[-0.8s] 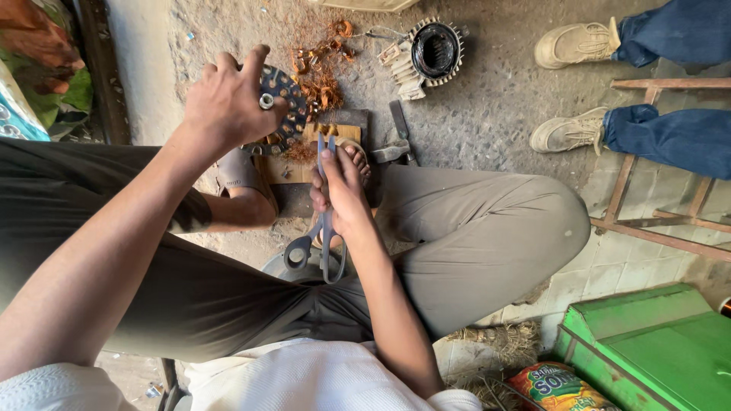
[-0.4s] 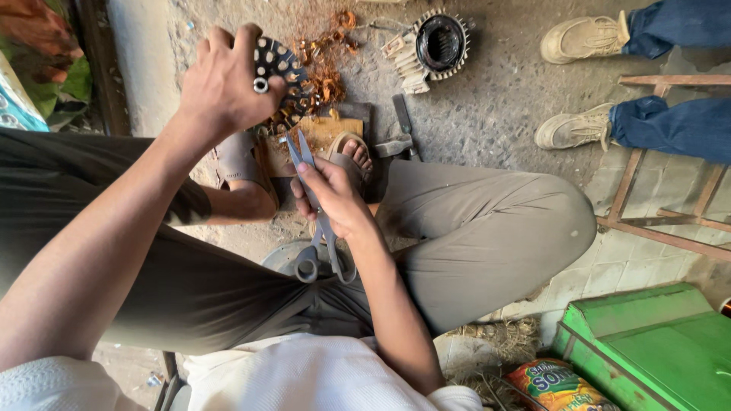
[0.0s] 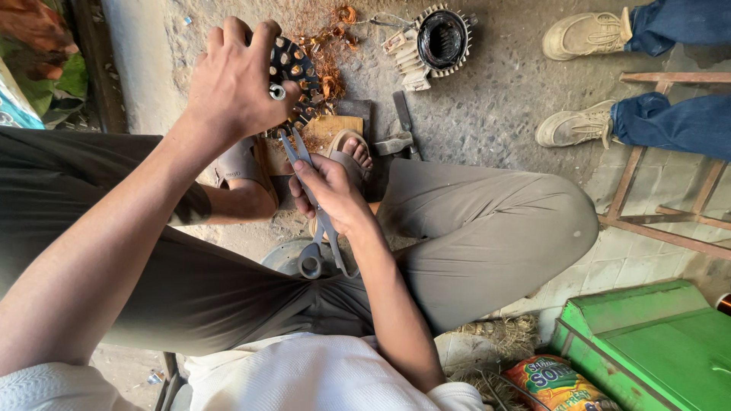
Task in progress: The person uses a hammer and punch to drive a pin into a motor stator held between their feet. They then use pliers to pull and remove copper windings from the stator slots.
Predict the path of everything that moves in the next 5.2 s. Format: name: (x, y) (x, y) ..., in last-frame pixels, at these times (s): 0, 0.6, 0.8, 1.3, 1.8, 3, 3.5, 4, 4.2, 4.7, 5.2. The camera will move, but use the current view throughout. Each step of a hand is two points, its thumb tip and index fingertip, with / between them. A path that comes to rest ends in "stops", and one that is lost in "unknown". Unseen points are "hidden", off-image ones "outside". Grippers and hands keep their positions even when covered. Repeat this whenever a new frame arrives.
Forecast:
round slotted motor stator with shaft: (281, 88) (289, 98) (270, 102) (269, 90) (283, 93) (276, 92) (286, 83) (287, 84) (277, 88) (291, 84) (290, 81)
grey metal scissors: (315, 205) (324, 209) (321, 188) (314, 207) (317, 199) (324, 192) (319, 200) (319, 181) (324, 191) (318, 200) (318, 174)
left hand: (286, 85)/(263, 29) (293, 101)/(270, 49) (282, 80)/(249, 50) (277, 76)/(238, 44) (290, 92)/(255, 45) (285, 75)/(253, 38) (293, 84)/(272, 23) (288, 79)/(267, 31) (281, 68)/(253, 31) (294, 83)/(266, 19) (288, 82)/(260, 27)
right hand: (297, 163)/(286, 172) (294, 150)/(285, 163) (313, 144)/(297, 153) (299, 163)/(294, 169) (300, 154)/(294, 162) (320, 153)/(311, 162) (300, 156)/(294, 170) (304, 145)/(298, 155) (317, 153)/(309, 163) (298, 153)/(293, 168) (297, 134)/(295, 148)

